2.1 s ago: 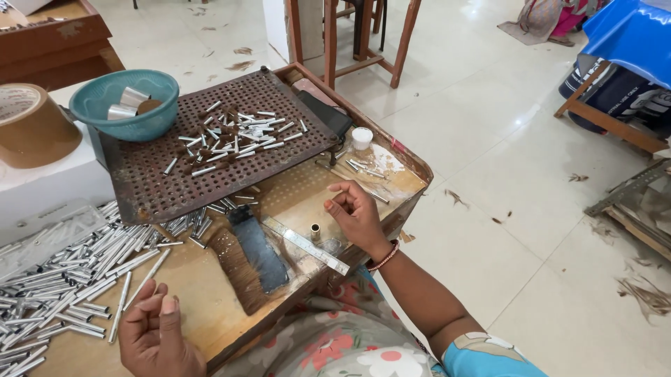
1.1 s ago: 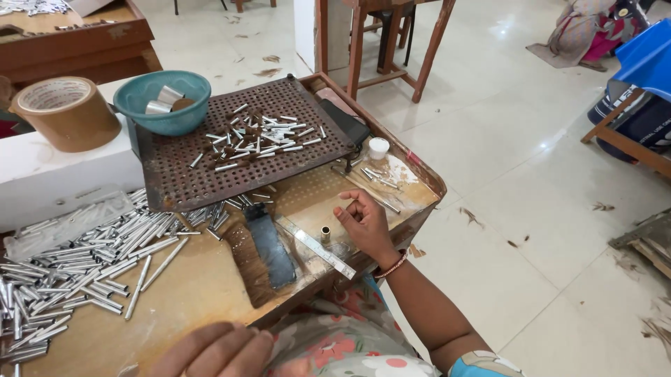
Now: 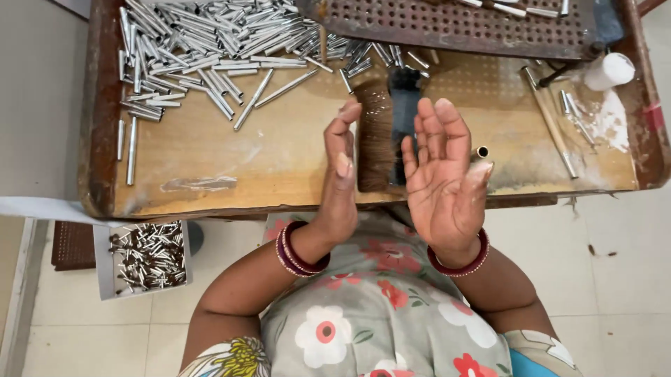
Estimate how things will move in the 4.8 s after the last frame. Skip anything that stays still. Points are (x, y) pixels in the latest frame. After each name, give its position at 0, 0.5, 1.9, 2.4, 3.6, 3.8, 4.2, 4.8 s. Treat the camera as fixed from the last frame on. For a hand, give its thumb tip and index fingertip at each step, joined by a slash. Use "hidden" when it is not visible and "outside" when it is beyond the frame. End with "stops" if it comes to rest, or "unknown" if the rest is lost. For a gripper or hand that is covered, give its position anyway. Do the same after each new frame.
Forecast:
tuft of brown bristles: hidden hidden hidden hidden (422, 193) (406, 170) (442, 191) (420, 185)
left hand: (344, 163)/(351, 104) (326, 151)/(347, 100) (335, 173)/(328, 111) (376, 184)/(374, 155) (425, 193)/(414, 199) (398, 171)/(394, 181) (432, 201)/(425, 199) (405, 185)/(400, 189)
right hand: (489, 169)/(445, 106) (419, 167)/(417, 131) (414, 168)/(411, 143) (388, 163)/(393, 165) (426, 203)/(433, 188) (499, 179)/(499, 173) (466, 193)/(468, 182) (434, 174)/(435, 172)

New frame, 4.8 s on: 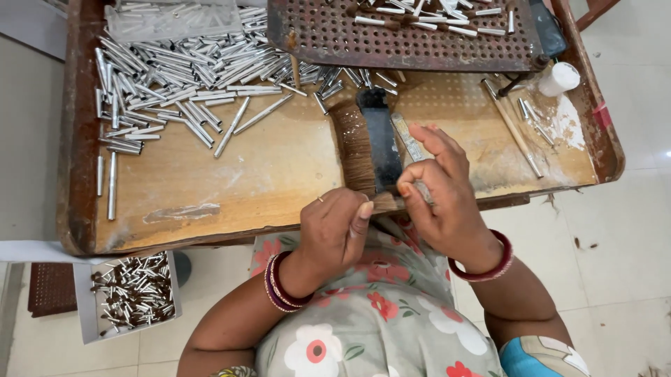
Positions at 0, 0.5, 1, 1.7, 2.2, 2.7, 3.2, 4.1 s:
tuft of brown bristles: (384, 201) (382, 210) (449, 163) (444, 160) (441, 160) (441, 156) (443, 159) (452, 159)
left hand: (370, 202)/(366, 207) (377, 207)/(377, 217) (438, 173)/(449, 119) (383, 159)/(371, 125) (324, 162)/(319, 169) (319, 165)/(317, 172) (319, 162)/(312, 160) (361, 171)/(352, 160)
right hand: (396, 189)/(398, 187) (382, 222)/(386, 201) (457, 156)/(455, 155) (431, 195)/(465, 142) (424, 170)/(441, 161) (425, 167)/(442, 156) (421, 166)/(443, 159) (459, 158)/(460, 158)

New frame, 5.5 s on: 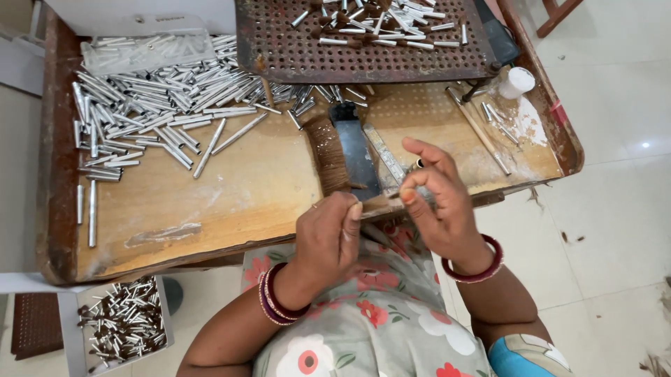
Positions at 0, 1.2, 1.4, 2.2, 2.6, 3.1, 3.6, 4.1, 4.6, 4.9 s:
tuft of brown bristles: (377, 204) (415, 199) (416, 198) (423, 204) (411, 205) (398, 214) (393, 220) (397, 219) (392, 224) (367, 204)
short silver ferrule tube: hidden hidden hidden hidden (368, 198) (386, 214) (383, 221) (379, 220) (379, 223) (347, 198)
left hand: (359, 207)/(357, 208) (210, 114)/(216, 109) (225, 107)/(227, 109) (275, 137)/(282, 128) (350, 202)/(361, 184) (372, 217)/(379, 205) (369, 223)/(376, 212) (372, 223)/(372, 213) (374, 229)/(374, 218) (354, 207)/(354, 197)
right hand: (397, 197)/(398, 195) (426, 199)/(428, 192) (428, 197)/(431, 188) (426, 204)/(429, 200) (418, 212)/(415, 203) (407, 210)/(402, 206) (392, 226)/(396, 212) (401, 246)/(410, 195) (396, 240)/(399, 210) (438, 160)/(446, 151)

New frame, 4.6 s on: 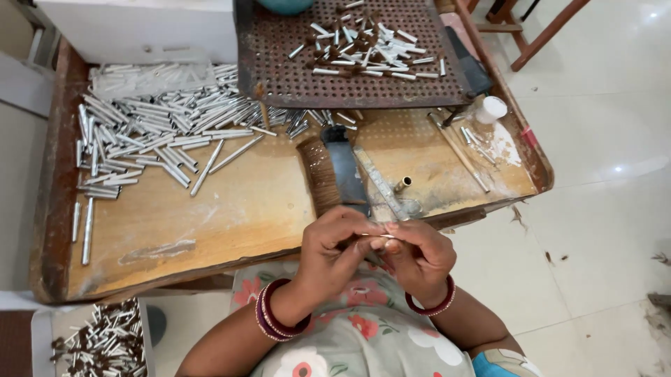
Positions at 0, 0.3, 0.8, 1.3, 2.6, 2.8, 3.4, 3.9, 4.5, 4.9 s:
wooden stick with metal tip: (459, 152) (459, 152) (455, 157) (376, 222) (454, 150) stops
tuft of brown bristles: (391, 237) (367, 218) hidden hidden (365, 235) (369, 237) (383, 232) (415, 228) (425, 216) hidden
short silver ferrule tube: (380, 236) (349, 212) (335, 196) (331, 200) (380, 244) (383, 246) (393, 242) (423, 240) (435, 228) hidden
left hand: (374, 241)/(375, 231) (355, 221)/(355, 212) (334, 200)/(338, 193) (331, 205)/(334, 196) (359, 228)/(367, 233) (361, 229)/(368, 236) (390, 249)/(387, 251) (393, 268)/(383, 255) (399, 264)/(393, 254) (328, 211)/(320, 199)
right hand: (396, 252)/(398, 223) (432, 178)/(439, 169) (464, 188)/(468, 183) (404, 235)/(409, 226) (386, 254)/(391, 242) (387, 255)/(392, 244) (390, 278)/(397, 261) (432, 243)/(429, 236) (434, 234)/(442, 226) (409, 58)/(408, 60)

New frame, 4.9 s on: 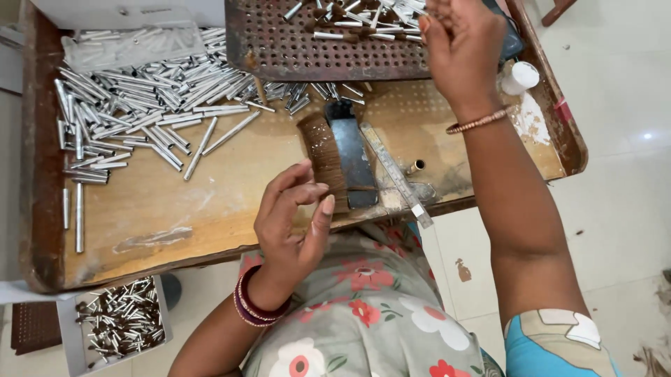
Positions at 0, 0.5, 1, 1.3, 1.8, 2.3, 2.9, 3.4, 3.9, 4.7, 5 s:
tuft of brown bristles: hidden hidden hidden hidden (362, 220) (390, 194) (418, 167) (420, 160) (419, 164) (414, 160) (422, 155)
left hand: (331, 201)/(322, 189) (348, 221)/(306, 155) (312, 215)/(293, 182) (331, 216)/(325, 200) (351, 223)/(343, 221) (365, 198)/(357, 203) (402, 175)/(416, 123) (357, 169)/(342, 139) (292, 174)/(280, 170) (294, 176)/(284, 176) (311, 182)/(298, 174)
right hand: (433, 17)/(431, 20) (367, 216)/(367, 200) (333, 205)/(336, 201) (339, 199)/(345, 198) (369, 223)/(381, 219) (434, 191)/(435, 187) (422, 168)/(421, 164) (411, 183)/(436, 138) (400, 173)/(415, 160) (411, 158)/(421, 149) (425, 148)/(429, 150)

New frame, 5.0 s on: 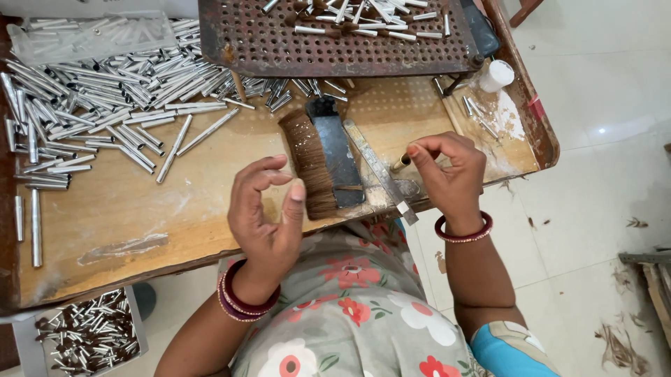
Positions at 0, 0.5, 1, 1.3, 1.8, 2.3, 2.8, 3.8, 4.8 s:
tuft of brown bristles: (409, 155) (405, 200) (389, 211) (415, 207) (422, 193) (400, 204) (397, 217) (393, 218) hidden
short silver ferrule tube: hidden hidden hidden hidden hidden (391, 226) (380, 216) (371, 222) (331, 202)
left hand: (300, 184)/(286, 177) (394, 203)/(392, 203) (384, 211)/(383, 217) (286, 153)/(287, 143) (151, 116)/(149, 109) (385, 231)/(388, 225) (365, 218)/(367, 206) (364, 225)/(363, 216) (341, 207)/(338, 198)
right hand: (412, 148)/(416, 150) (420, 199)/(415, 197) (389, 210)/(399, 204) (427, 207)/(431, 197) (431, 194)/(434, 187) (415, 205)/(412, 197) (413, 214)/(402, 206) (400, 230)/(405, 207) (461, 131)/(471, 129)

